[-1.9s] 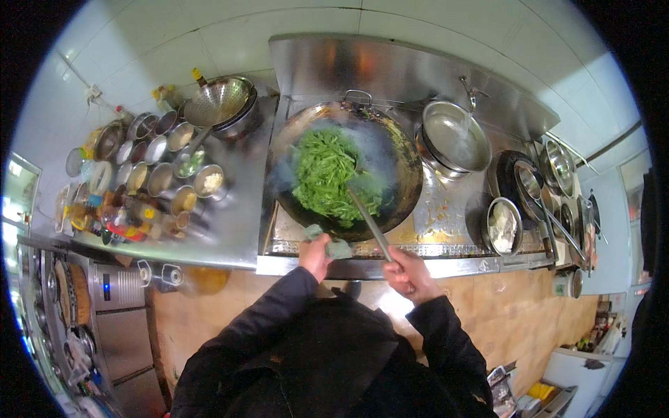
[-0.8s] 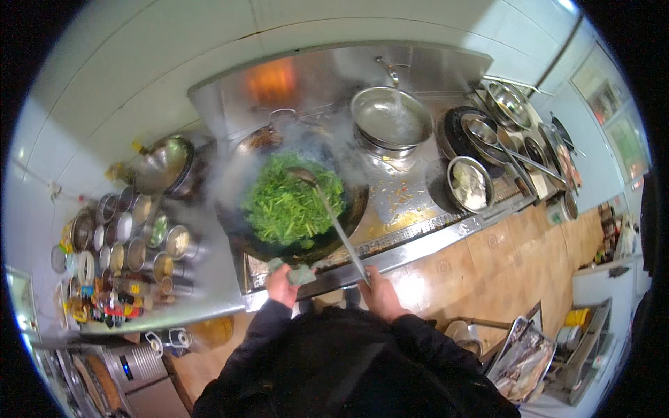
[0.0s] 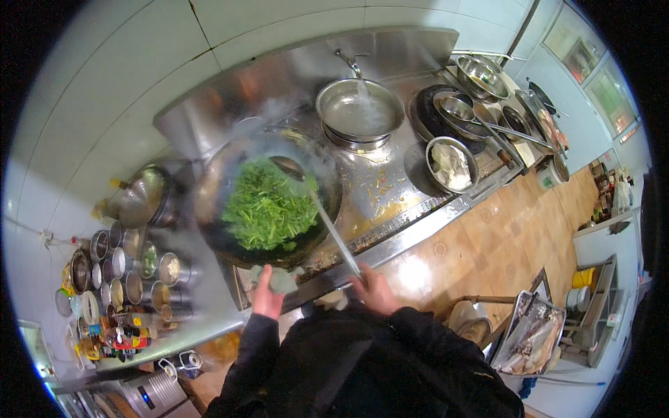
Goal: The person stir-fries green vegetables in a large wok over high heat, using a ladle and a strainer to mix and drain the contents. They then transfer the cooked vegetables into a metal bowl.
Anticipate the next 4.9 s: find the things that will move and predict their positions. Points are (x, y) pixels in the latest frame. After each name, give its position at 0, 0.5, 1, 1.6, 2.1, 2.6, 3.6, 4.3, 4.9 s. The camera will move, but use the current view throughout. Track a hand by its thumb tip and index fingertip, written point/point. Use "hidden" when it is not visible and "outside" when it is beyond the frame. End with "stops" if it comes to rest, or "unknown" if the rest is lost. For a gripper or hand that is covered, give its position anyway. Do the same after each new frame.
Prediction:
long-handled metal ladle: (323, 214) (324, 213) (326, 214) (323, 221) (313, 225) (339, 189) (305, 220) (301, 226) (299, 223)
grey-green cloth: (277, 279) (246, 325) (212, 306) (223, 301) (224, 300) (228, 306) stops
left hand: (267, 267)/(270, 266) (237, 315)/(239, 315) (221, 312)/(200, 306) (227, 311)/(214, 298) (231, 306)/(212, 298) (233, 309)/(214, 304) (228, 312)/(214, 308) (231, 314)/(221, 310) (231, 315)/(216, 313)
right hand: (351, 277)/(356, 265) (356, 278)/(359, 267) (354, 277)/(358, 267) (342, 292)/(349, 279) (338, 298)/(345, 282) (358, 252)/(367, 236) (346, 283)/(348, 266) stops

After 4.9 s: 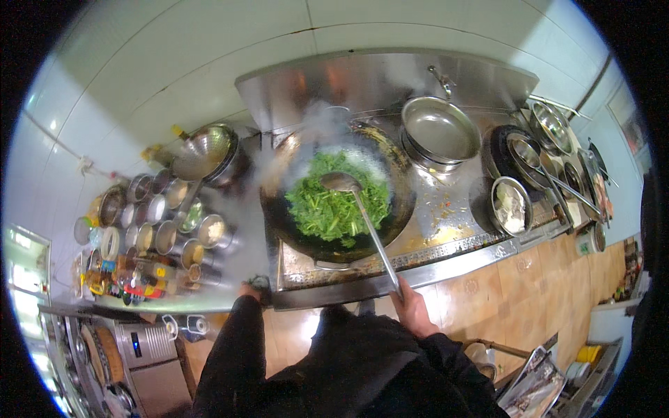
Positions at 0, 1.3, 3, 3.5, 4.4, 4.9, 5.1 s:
long-handled metal ladle: (368, 223) (331, 203) (393, 215) (378, 186) (335, 181) (383, 191) (386, 197)
grey-green cloth: (258, 284) (269, 283) (347, 249) (346, 243) (325, 251) (336, 249) (333, 249)
leafy green vegetables: (337, 201) (343, 204) (352, 205) (351, 194) (341, 216) (345, 212) (345, 212)
left hand: (262, 291)/(247, 284) (273, 289)/(260, 283) (344, 246)/(346, 252) (346, 239)/(347, 248) (322, 243)/(326, 246) (329, 234)/(339, 244) (337, 239)/(332, 240)
right hand: (392, 295)/(398, 278) (370, 258)/(373, 244) (448, 251)/(446, 246) (441, 214)/(447, 232) (402, 234)/(411, 248) (429, 235)/(435, 250) (434, 238)/(439, 252)

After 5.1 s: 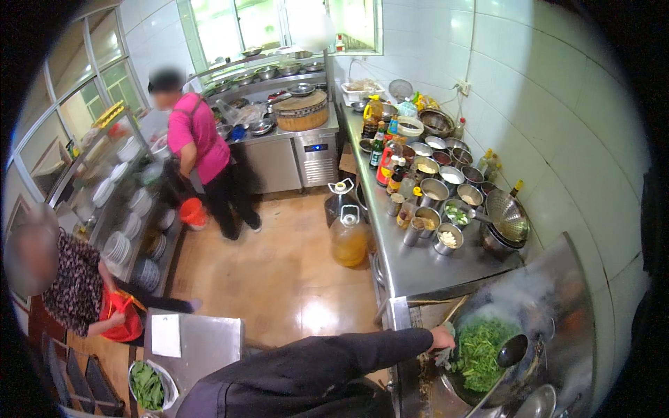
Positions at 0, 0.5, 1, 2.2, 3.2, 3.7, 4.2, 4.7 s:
long-handled metal ladle: (495, 385) (496, 388) (495, 389) (491, 395) (455, 391) (488, 399) (471, 389) (474, 369)
left hand: (454, 349)/(453, 345) (445, 351)/(445, 350) (455, 350)/(448, 352) (446, 351)/(442, 354) (446, 345)/(443, 345) stops
right hand: outside outside outside outside outside outside (460, 417)/(453, 405) outside

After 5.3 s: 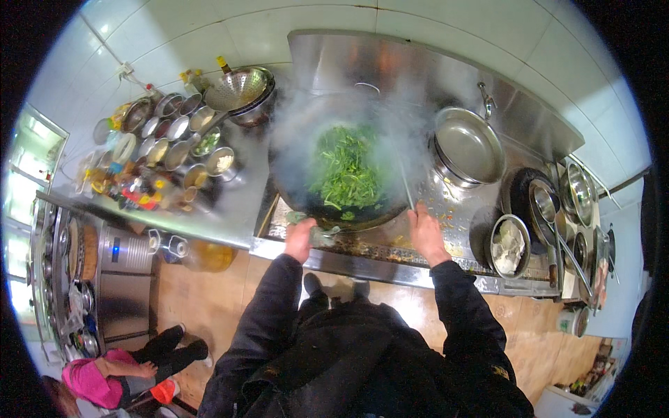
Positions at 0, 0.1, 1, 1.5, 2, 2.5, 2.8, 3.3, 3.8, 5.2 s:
long-handled metal ladle: (405, 180) (385, 192) (384, 224) (397, 195) (401, 206) (366, 199) (400, 191) (393, 262) (388, 210) (356, 213)
right hand: (408, 213)/(411, 212) (398, 216)/(393, 219) (423, 276)/(425, 266) (410, 266)/(414, 257) (425, 267)/(428, 252) (384, 262)/(390, 251) (383, 269)/(397, 258) (410, 347)/(420, 315) (384, 293)/(399, 272) (369, 258)/(351, 256)

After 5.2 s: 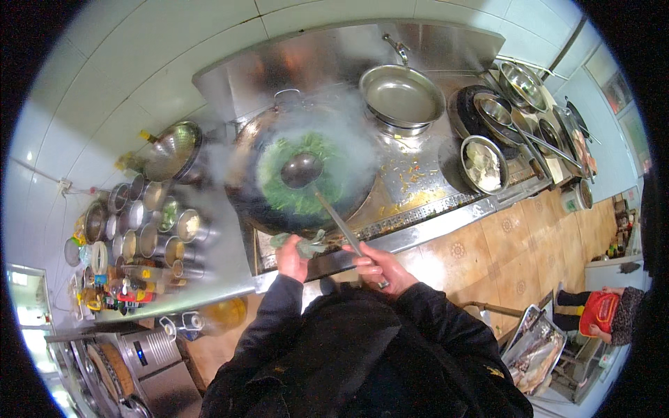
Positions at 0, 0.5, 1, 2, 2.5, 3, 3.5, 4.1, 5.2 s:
long-handled metal ladle: (329, 209) (328, 186) (340, 177) (348, 179) (397, 211) (334, 196) (332, 206) (357, 181) (326, 201)
right hand: (363, 242)/(347, 249) (368, 251)/(371, 230) (375, 247)/(379, 226) (377, 243)/(377, 226) (472, 255)/(457, 227) (388, 262)/(387, 237) (375, 271)/(377, 249) (383, 258)/(387, 237) (363, 230)/(346, 236)

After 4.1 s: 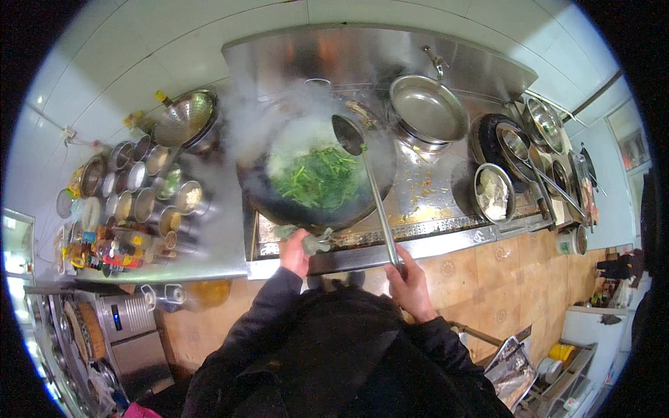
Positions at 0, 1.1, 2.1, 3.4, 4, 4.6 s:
long-handled metal ladle: (374, 186) (338, 200) (358, 158) (365, 160) (356, 197) (384, 174)
right hand: (386, 268)/(392, 247) (370, 235)/(352, 238) (382, 240)/(390, 223) (410, 228)/(377, 223) (392, 258)/(384, 253) (395, 237)/(396, 233)

